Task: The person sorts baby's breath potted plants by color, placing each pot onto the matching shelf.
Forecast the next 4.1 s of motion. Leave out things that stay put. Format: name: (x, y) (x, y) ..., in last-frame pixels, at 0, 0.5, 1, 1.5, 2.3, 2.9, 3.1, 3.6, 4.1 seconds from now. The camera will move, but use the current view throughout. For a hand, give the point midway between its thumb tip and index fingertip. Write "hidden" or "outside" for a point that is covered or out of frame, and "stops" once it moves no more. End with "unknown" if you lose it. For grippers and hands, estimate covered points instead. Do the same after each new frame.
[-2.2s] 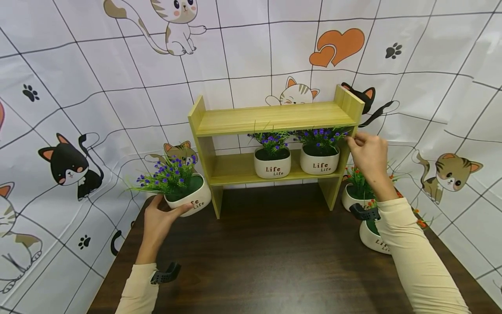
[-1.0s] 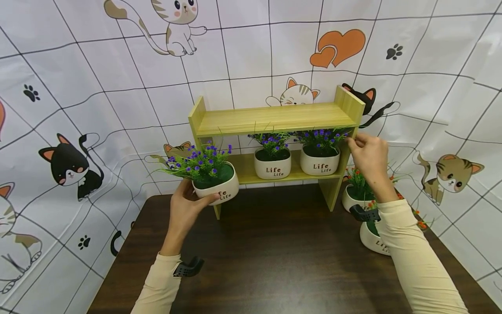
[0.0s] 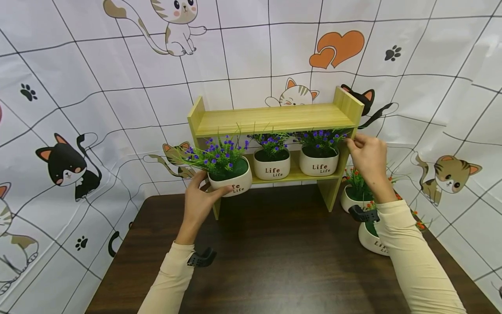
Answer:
left hand: (220, 176) (222, 171) (220, 168) (219, 165) (221, 166) (216, 168) (210, 169) (209, 166) (207, 165)

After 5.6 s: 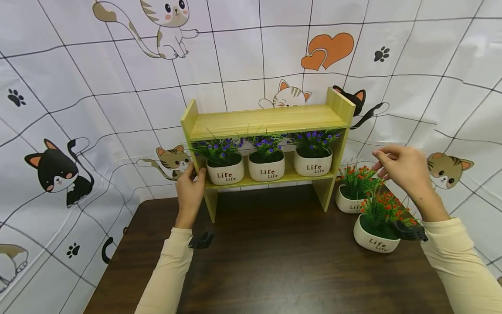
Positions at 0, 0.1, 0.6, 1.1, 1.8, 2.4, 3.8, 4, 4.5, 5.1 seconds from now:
white pot with orange flowers: (380, 226) (380, 226) (380, 226) (380, 226) (380, 226) (380, 223) (374, 221) (368, 216) (359, 207) (345, 189)
right hand: (369, 152) (377, 156) (409, 177) (415, 201) (388, 230) (380, 228) (372, 225) (369, 224) (360, 216) (352, 201)

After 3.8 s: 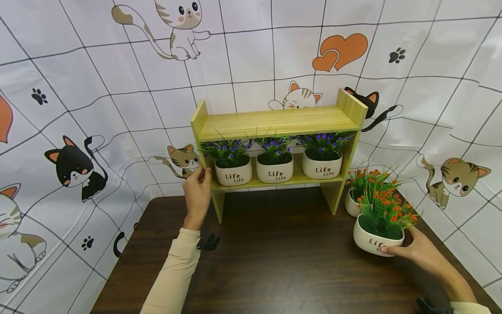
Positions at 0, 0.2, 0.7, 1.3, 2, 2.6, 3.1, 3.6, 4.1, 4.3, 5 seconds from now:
white pot with orange flowers: (381, 228) (377, 223) (368, 211) (356, 192) (341, 171) (324, 154) (301, 135) (279, 121) (264, 101) (260, 97) (250, 92)
right hand: (383, 231) (379, 230) (370, 221) (362, 206) (347, 185) (330, 167) (307, 148) (284, 130) (272, 106) (269, 100) (258, 93)

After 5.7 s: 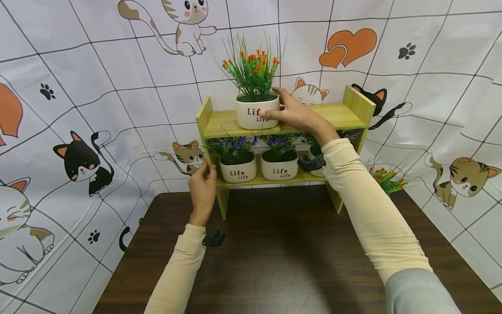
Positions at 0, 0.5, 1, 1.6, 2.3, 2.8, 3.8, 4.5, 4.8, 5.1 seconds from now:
right hand: (264, 99) (268, 94) (282, 92) (301, 98) (333, 104) (362, 116) (402, 157) (397, 193) (398, 199) (385, 200)

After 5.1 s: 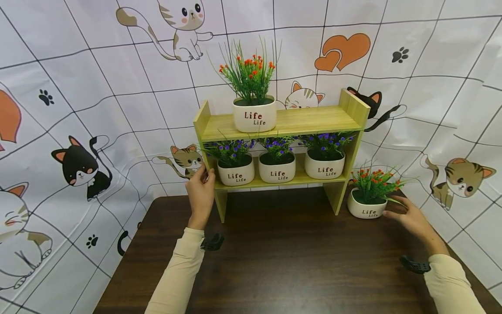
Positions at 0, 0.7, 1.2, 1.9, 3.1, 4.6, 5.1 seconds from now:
white pot with orange flowers: (369, 197) (368, 198) (370, 200) (369, 199) (386, 171) (371, 112) (347, 96)
right hand: (382, 202) (363, 203) (369, 200) (369, 203) (389, 176) (376, 120) (353, 101)

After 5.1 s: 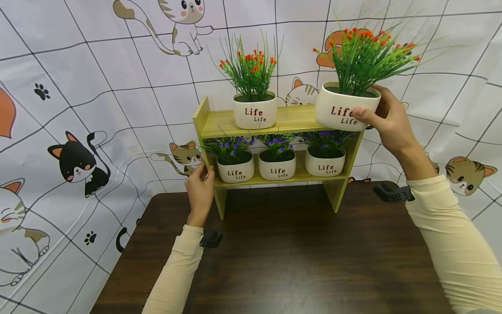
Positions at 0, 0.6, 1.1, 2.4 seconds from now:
white pot with orange flowers: (350, 92) (323, 90) (306, 93) (303, 94)
right hand: (355, 98) (330, 92) (311, 94) (327, 92)

